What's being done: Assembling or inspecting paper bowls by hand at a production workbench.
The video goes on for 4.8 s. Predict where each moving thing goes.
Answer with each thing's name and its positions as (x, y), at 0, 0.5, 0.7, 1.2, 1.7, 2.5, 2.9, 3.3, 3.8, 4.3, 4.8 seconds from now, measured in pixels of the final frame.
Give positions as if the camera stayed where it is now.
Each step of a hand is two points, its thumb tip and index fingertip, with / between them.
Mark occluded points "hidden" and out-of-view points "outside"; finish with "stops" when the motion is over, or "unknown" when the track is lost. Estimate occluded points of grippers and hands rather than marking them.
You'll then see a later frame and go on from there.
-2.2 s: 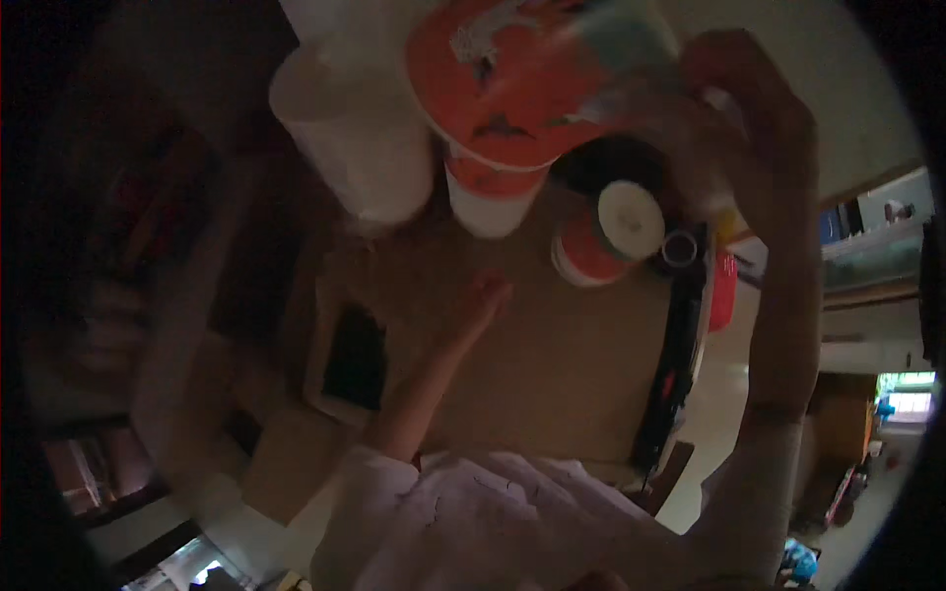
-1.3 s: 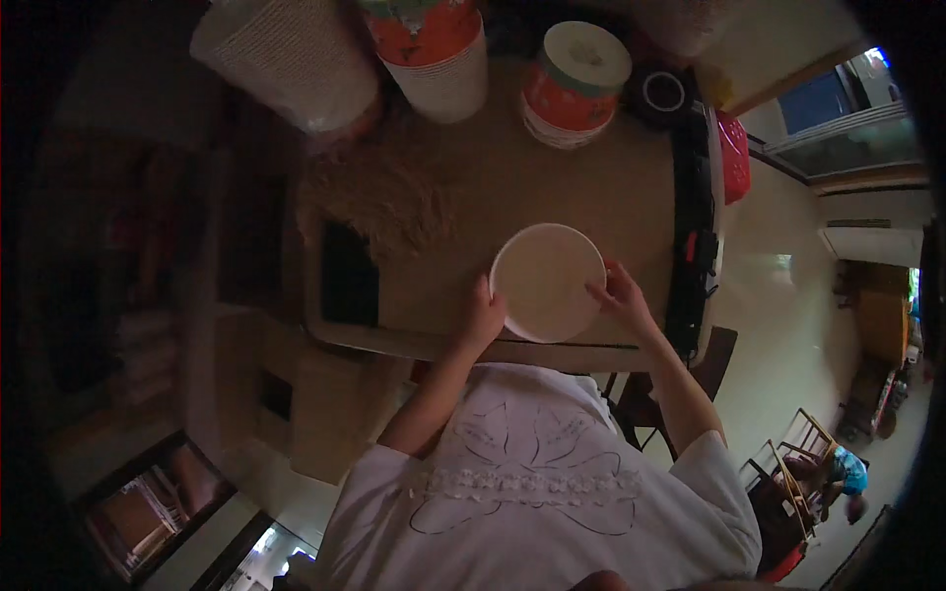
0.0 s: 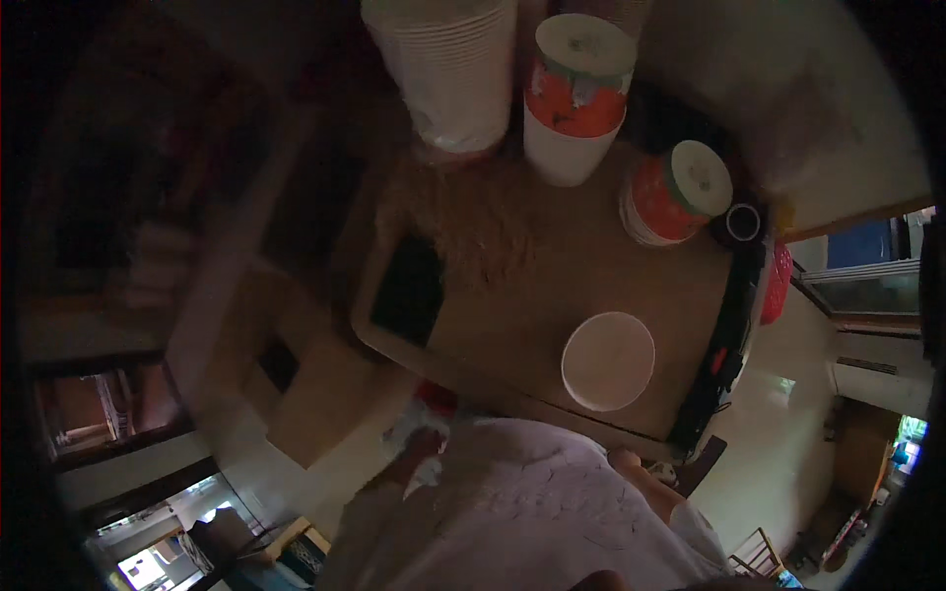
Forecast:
orange printed paper bowl: (608, 361) (608, 361) (608, 361) (608, 361) (608, 361) (608, 361) (623, 329) (600, 326) (593, 325) (597, 320) (597, 318)
piece of jute twine: hidden hidden hidden (461, 253) (555, 398) (599, 390) (623, 385) (598, 359) (603, 361) (625, 354) (628, 354)
left hand: (432, 442)/(434, 437) (469, 250)/(459, 250) (476, 237)/(465, 236) (456, 255)/(457, 256) (539, 419)/(538, 414) (538, 404)/(539, 400) (572, 347)/(581, 347) (585, 361)/(587, 349) (586, 366)/(593, 349) (620, 357)/(626, 346) (625, 347)/(623, 344)
right hand: (607, 460)/(611, 457) (620, 417)/(621, 413) (675, 352)/(672, 348) (661, 343)/(665, 339) (597, 364)/(581, 376) (653, 379)/(638, 381) (637, 383)/(624, 384) (607, 376)/(600, 370) (602, 376)/(597, 369) (624, 356)/(619, 349) (631, 371)/(627, 364)

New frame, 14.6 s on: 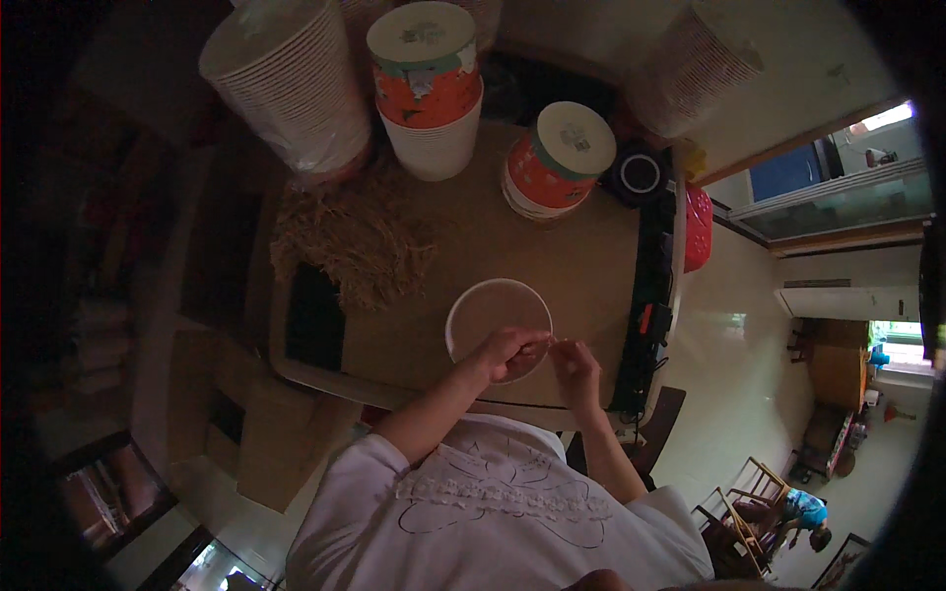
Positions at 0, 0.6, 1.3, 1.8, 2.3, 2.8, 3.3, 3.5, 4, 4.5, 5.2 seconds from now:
left hand: (543, 333)/(546, 340) (541, 341)/(545, 343) (547, 339)/(546, 342) (544, 341)/(543, 339) (545, 346)/(544, 342) (541, 346)/(540, 341) (542, 339)/(539, 336) (541, 343)/(539, 338) (540, 343)/(538, 340) (530, 342)/(529, 343) (527, 345)/(530, 335)

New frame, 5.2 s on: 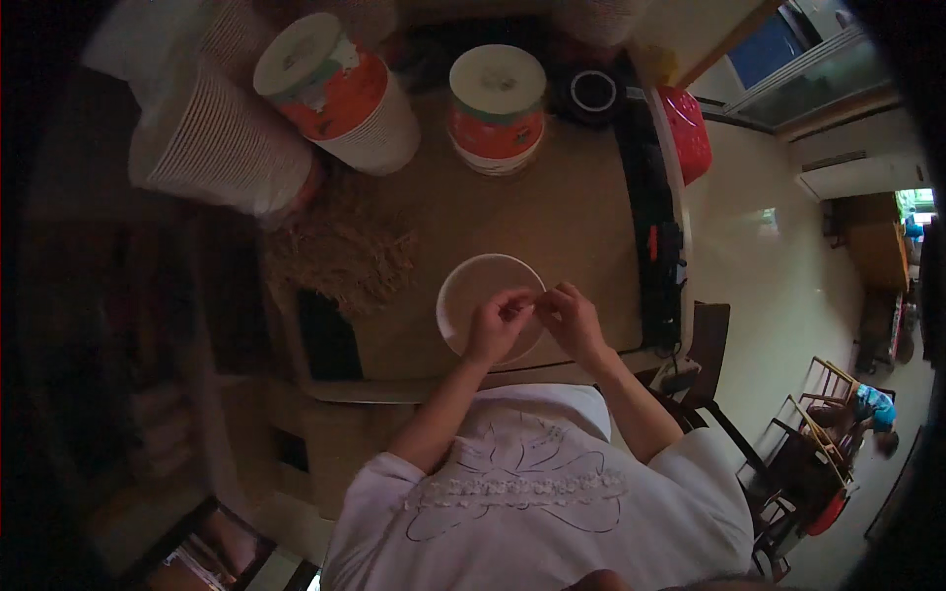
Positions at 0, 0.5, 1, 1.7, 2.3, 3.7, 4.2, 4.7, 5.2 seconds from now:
piece of jute twine: (534, 301) (529, 304) (529, 303) (528, 303) (529, 302) (532, 305) (526, 304) (551, 324) (554, 326)
left hand: (526, 307)/(527, 296) (521, 311)/(524, 304) (522, 308)/(524, 305) (519, 305)/(523, 306) (520, 305)/(524, 306) (519, 308)/(522, 307) (513, 303)/(512, 303) (543, 334)/(541, 337) (549, 342)/(546, 347)
right hand: (541, 310)/(541, 306) (540, 311)/(540, 306) (539, 311)/(539, 306) (539, 308)/(538, 305) (539, 310)/(536, 304) (540, 312)/(539, 308) (539, 311)/(540, 308) (557, 327)/(559, 321) (559, 322)/(559, 320)

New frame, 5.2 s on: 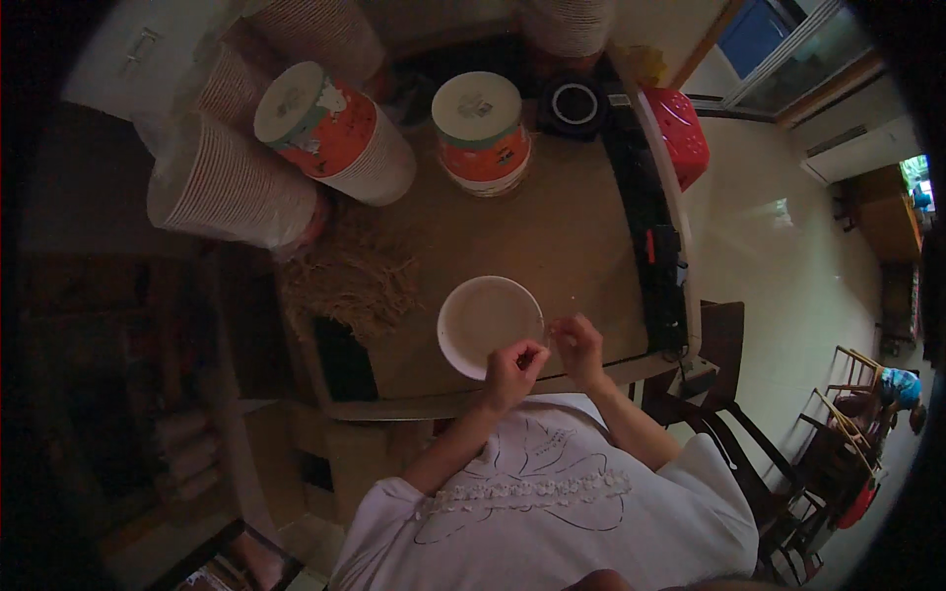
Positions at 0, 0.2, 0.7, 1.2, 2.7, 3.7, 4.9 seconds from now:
orange printed paper bowl: (491, 327) (491, 327) (491, 327) (486, 323) (479, 316) (542, 332) (518, 288)
piece of jute twine: (550, 337) (552, 334) (551, 350) (545, 328) (541, 324) (586, 293) (578, 368)
left hand: (544, 352)/(541, 358) (548, 360)/(545, 365) (561, 374)/(556, 372) (544, 338)/(544, 323) (526, 323)/(534, 300) (510, 293)/(510, 290) (563, 362)/(573, 336)
right hand: (556, 333)/(555, 330) (559, 331)/(557, 326) (553, 325)/(549, 326) (546, 329)/(546, 330) (554, 327)/(557, 329) (598, 292)/(599, 297) (586, 380)/(584, 379)

